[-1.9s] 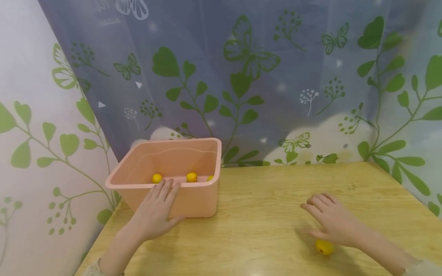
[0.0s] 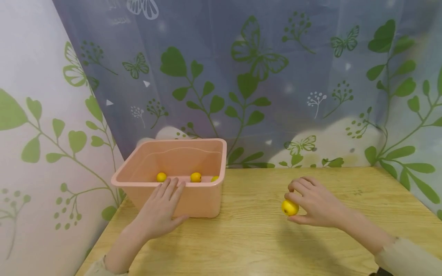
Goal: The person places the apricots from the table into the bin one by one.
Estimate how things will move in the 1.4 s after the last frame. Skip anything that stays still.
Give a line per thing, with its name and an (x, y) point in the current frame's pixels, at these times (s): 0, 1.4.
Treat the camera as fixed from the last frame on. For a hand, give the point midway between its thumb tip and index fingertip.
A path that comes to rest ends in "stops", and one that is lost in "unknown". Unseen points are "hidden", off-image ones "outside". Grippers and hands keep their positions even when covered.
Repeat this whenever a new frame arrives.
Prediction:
yellow apricot: (290, 207) (214, 163)
right hand: (283, 205) (213, 164)

